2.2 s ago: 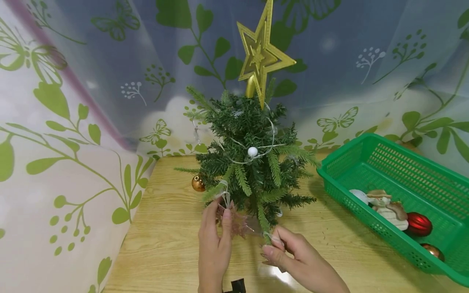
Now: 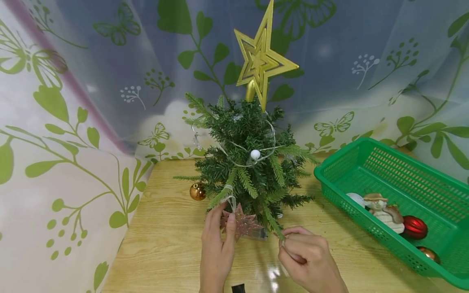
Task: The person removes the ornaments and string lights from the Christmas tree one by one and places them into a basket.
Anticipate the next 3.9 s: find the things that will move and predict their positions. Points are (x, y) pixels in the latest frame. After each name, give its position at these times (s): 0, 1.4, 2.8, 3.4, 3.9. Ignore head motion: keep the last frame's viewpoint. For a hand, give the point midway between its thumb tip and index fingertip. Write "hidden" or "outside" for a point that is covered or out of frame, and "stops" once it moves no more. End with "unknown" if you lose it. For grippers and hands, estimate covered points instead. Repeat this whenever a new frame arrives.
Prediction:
pink glitter star ornament: (297, 258) (321, 249) hidden hidden hidden
left hand: (230, 204) (233, 207) (234, 211) stops
right hand: (293, 248) (304, 237) (373, 174) (384, 185) (383, 192)

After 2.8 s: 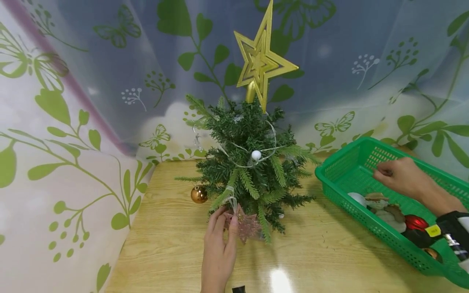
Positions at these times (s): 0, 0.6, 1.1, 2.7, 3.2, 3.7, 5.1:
left hand: (236, 212) (237, 213) (237, 213) (221, 211) (216, 212) (224, 219) (248, 229)
right hand: (374, 173) (385, 184) (384, 191) unknown

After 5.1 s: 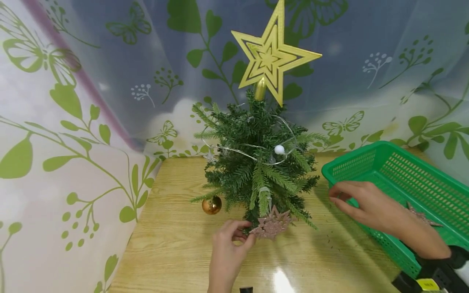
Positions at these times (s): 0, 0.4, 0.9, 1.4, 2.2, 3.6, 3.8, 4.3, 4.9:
pink glitter star ornament: (273, 223) (273, 223) (273, 223) (285, 227) (298, 224) (351, 218) (360, 220) (368, 222) (398, 220)
left hand: (253, 226) (257, 228) (259, 228) (272, 231) (287, 229) stops
right hand: (324, 197) (307, 198) (282, 203) (287, 193) (298, 194) (340, 188) (342, 190) (350, 192) (378, 183)

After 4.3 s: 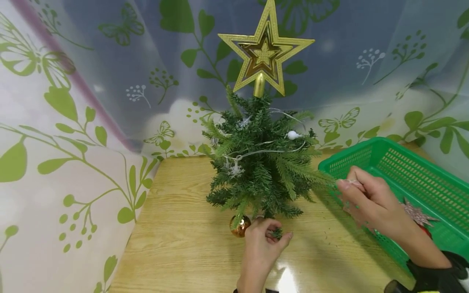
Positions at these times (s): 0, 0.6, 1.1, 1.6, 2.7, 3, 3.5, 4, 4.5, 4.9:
pink glitter star ornament: (363, 218) (393, 216) (417, 214) (418, 217) (416, 214) (415, 218) hidden hidden hidden hidden
left hand: (286, 227) (286, 228) (284, 228) (292, 232) (292, 233) (291, 232) (289, 230) (276, 232) (210, 209) (210, 192)
right hand: (344, 189) (372, 180) (390, 168) (389, 171) (386, 180) (384, 185) (373, 193) (369, 196) (370, 200) (371, 196)

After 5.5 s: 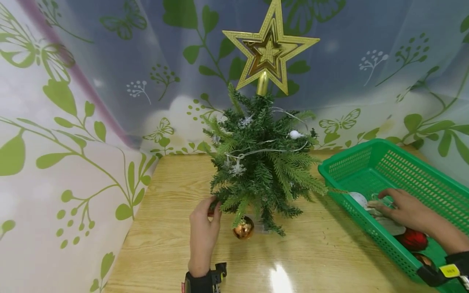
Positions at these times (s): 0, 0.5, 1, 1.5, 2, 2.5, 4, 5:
shiny gold ball ornament: (243, 226) (243, 226) (243, 226) (243, 226) (243, 226) (243, 226) (336, 234) (345, 237)
left hand: (221, 198) (224, 205) (236, 218) (248, 228) (252, 229) (262, 231) (263, 235) (263, 236)
right hand: (370, 199) (367, 196) (364, 198) (360, 201) (347, 199) (310, 200) (322, 205) (328, 208)

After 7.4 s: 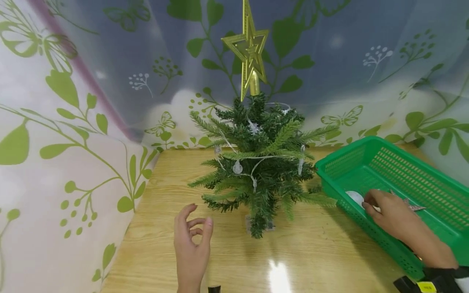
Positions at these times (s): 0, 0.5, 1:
left hand: (207, 207) (210, 182) (227, 182)
right hand: (356, 199) (320, 114) (251, 71)

